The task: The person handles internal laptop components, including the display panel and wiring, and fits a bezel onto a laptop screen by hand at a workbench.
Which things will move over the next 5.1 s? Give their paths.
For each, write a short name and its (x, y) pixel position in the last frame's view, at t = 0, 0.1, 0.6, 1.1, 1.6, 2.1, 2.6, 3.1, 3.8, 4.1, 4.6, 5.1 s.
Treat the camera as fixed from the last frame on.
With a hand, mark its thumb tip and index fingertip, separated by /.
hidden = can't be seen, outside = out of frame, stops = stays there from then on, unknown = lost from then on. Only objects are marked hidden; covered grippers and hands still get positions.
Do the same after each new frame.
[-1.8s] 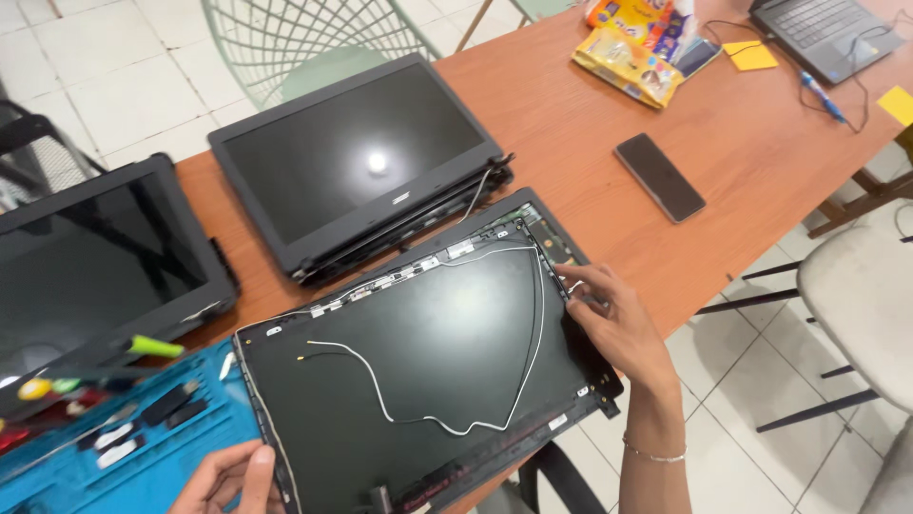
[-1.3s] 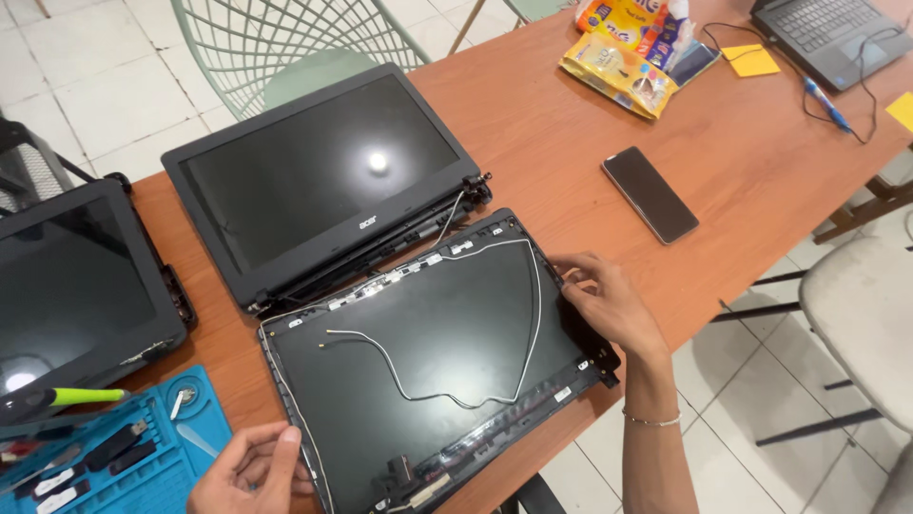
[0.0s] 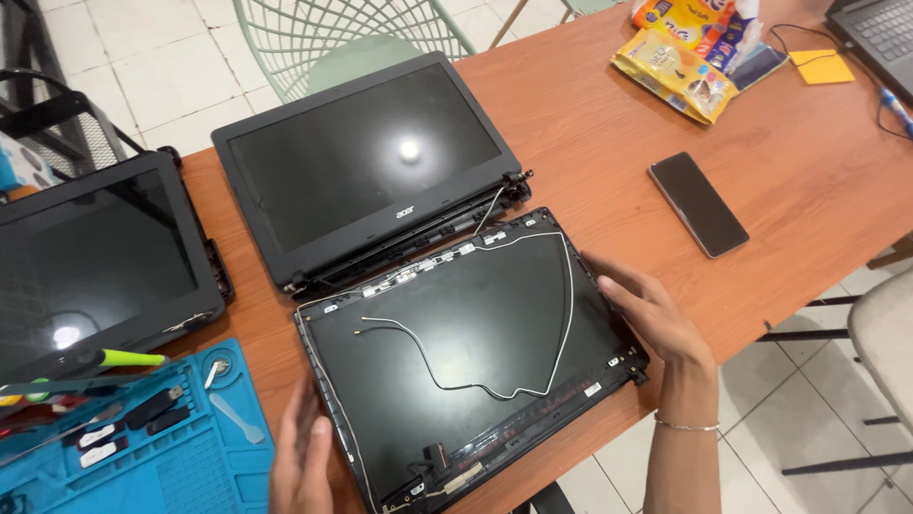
black laptop lid with white antenna wires: (468, 360) (468, 358) (466, 354) (454, 359) (450, 375) stops
black ASUS laptop screen with bezel: (71, 268) (71, 268) (71, 268) (71, 268) (71, 268) (71, 268) (71, 268) (71, 268) (79, 346) (38, 333) outside outside
left hand: (320, 419)/(304, 381) (328, 420)/(324, 380) (332, 417)/(327, 386) (323, 423)/(312, 384) (235, 452)/(237, 418) outside outside outside outside outside outside unknown
right hand: (601, 281)/(584, 258) (600, 282)/(579, 258) (595, 282)/(578, 256) (586, 288)/(570, 260) (528, 337)/(527, 281) (261, 385)/(267, 316) outside (50, 282)/(107, 221) (121, 290)/(141, 258) (74, 267)/(90, 227) outside outside

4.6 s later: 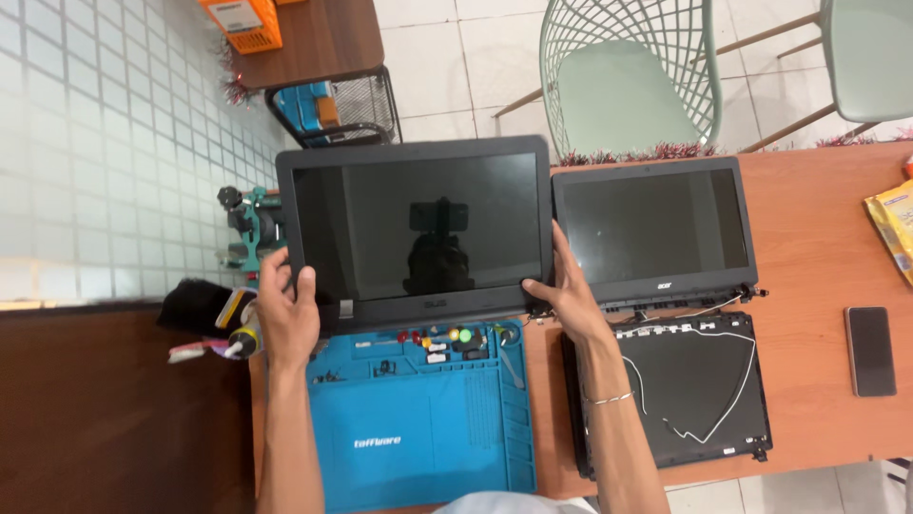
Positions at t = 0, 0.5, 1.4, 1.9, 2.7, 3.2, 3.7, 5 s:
black ASUS laptop screen with bezel: (419, 231) (404, 286) (424, 437) (433, 425) (443, 397) (438, 389) (438, 380) (442, 379)
left hand: (307, 270)/(293, 249) (272, 360)/(259, 331) (311, 513)/(296, 494) (335, 487)/(321, 467) (354, 441)/(341, 423) (349, 426)/(334, 414) stops
right hand: (525, 290)/(545, 219) (535, 378)/(555, 277) (536, 508)/(550, 431) (526, 469)/(531, 422) (530, 431)/(539, 404) (524, 419)/(539, 405) (521, 412)/(538, 397) (525, 408)/(540, 398)

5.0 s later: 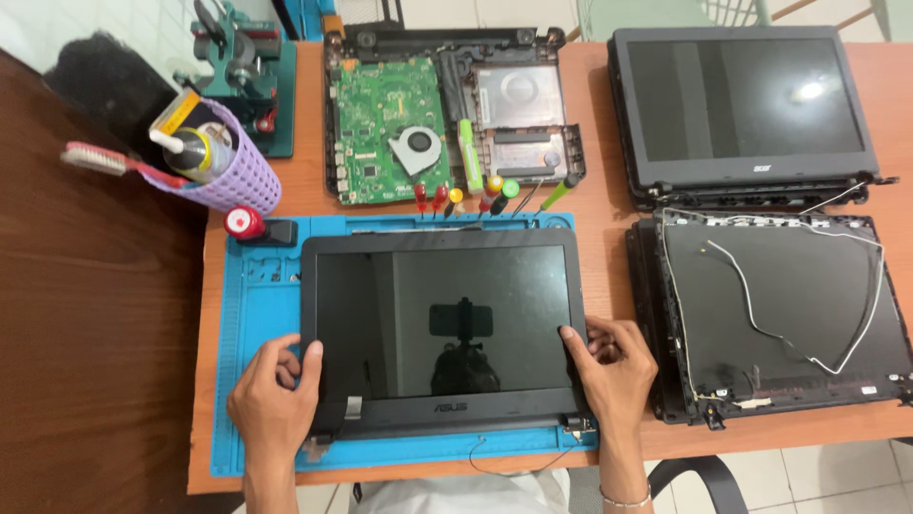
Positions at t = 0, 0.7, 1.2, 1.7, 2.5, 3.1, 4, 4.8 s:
left hand: (318, 348)/(298, 344) (306, 350)/(285, 346) (309, 362)/(287, 354) (313, 355)/(294, 344) (449, 444)/(442, 389) (394, 452)/(389, 397) (367, 464)/(365, 412) (344, 459)/(342, 413)
right hand: (566, 333)/(585, 318) (559, 328)/(573, 317) (567, 335)/(579, 324) (567, 334)/(578, 323) (510, 441)/(503, 387) (503, 440)/(508, 398) (385, 461)/(394, 409) (365, 454)/(384, 415)

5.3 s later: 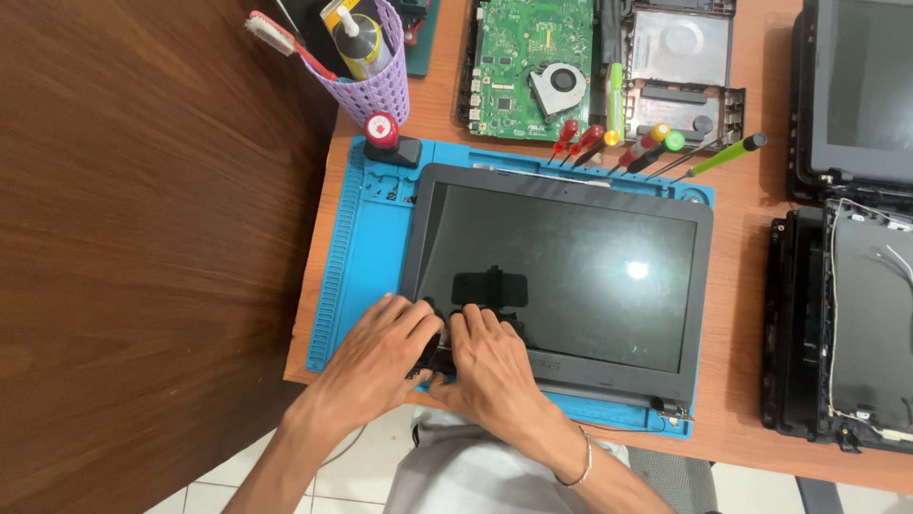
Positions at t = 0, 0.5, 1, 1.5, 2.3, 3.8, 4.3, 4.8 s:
left hand: (426, 382)/(428, 341) (424, 377)/(427, 337) (421, 378)/(424, 339) (421, 375)/(426, 341) (413, 371)/(420, 342) (408, 323)/(381, 315) (413, 319)/(392, 320) (406, 312)/(382, 303)

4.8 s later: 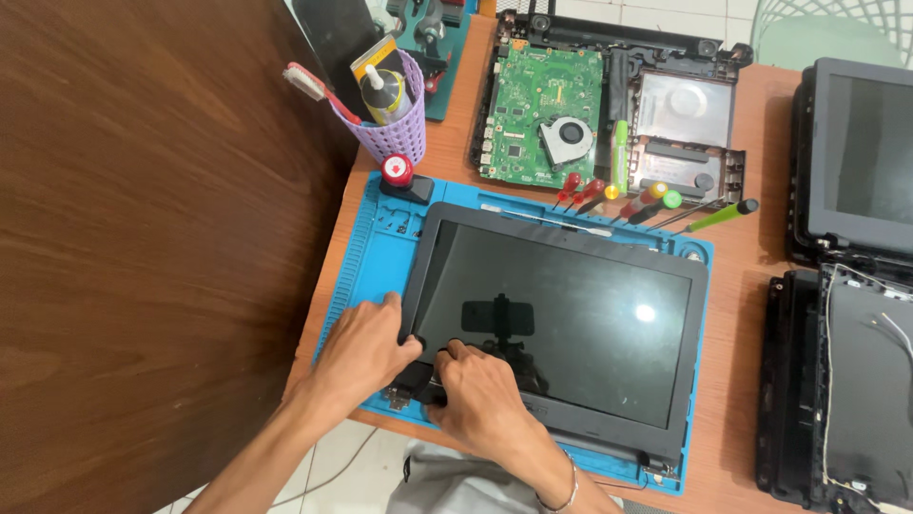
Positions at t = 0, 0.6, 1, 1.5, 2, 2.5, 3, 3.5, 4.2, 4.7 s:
left hand: (407, 340)/(385, 330) (420, 338)/(402, 328) (414, 324)/(392, 317) (423, 314)/(405, 305) (428, 304)/(405, 289) (420, 301)/(404, 291) (419, 303)/(398, 283) (419, 296)/(399, 295) (423, 306)/(403, 300) (424, 298)/(408, 269)
right hand: (441, 407)/(451, 383) (442, 407)/(451, 383) (441, 405)/(451, 381) (437, 409)/(451, 381) (422, 403)/(453, 383) (414, 418)/(444, 379) (417, 410)/(450, 374) (425, 404)/(454, 374) (452, 381)/(448, 355) (439, 342)/(434, 296)

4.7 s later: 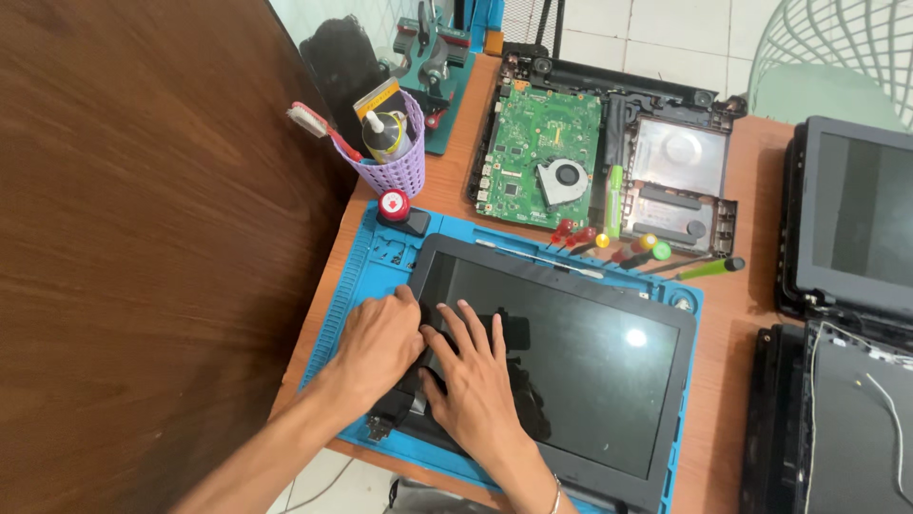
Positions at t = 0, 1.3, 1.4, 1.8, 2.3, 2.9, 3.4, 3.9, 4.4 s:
left hand: (415, 332)/(400, 302) (415, 326)/(406, 313) (416, 329)/(407, 315) (414, 323)/(394, 307) (415, 318)/(408, 306) (413, 320)/(403, 309) (407, 364)/(391, 329) (409, 363)/(391, 338) (360, 447)/(392, 375)
right hand: (427, 378)/(425, 332) (424, 376)/(430, 316) (421, 374)/(430, 312) (420, 374)/(427, 313) (418, 374)/(429, 313) (421, 376)/(429, 314) (421, 374)/(430, 312) (423, 373)/(430, 313) (412, 465)/(416, 395)

